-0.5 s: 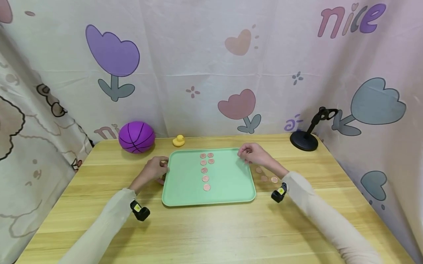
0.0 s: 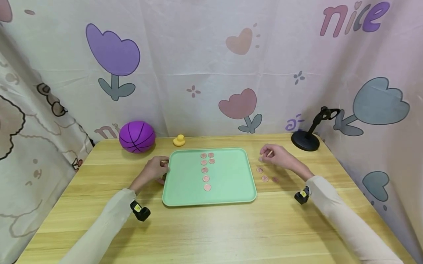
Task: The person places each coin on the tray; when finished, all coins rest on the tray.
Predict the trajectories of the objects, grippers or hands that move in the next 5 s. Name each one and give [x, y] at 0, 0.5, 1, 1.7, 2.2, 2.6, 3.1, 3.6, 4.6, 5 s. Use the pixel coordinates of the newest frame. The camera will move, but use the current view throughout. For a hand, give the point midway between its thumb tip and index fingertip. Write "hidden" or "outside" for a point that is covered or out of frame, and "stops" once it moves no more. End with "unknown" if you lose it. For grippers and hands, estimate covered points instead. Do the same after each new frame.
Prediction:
copper coin: [260, 169] [261, 171] [259, 158] [225, 164] [215, 167] stops
right hand: [257, 158] [256, 170] [255, 158] [223, 165] [212, 169] [211, 171] [211, 172] [218, 165] [266, 173] [269, 174]

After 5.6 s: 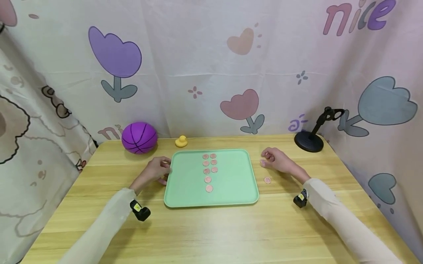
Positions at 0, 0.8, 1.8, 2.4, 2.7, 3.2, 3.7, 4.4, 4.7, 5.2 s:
copper coin: [263, 163] [249, 163] [219, 175] [216, 178] stops
copper coin: [268, 180] [268, 180] [268, 180] [268, 180] [268, 180] [268, 180] [268, 180] [267, 179] [254, 181] [231, 184]
right hand: [259, 161] [244, 166] [213, 175] [214, 180] [215, 178] [232, 171] [261, 173] [264, 181] [264, 175] [229, 184]

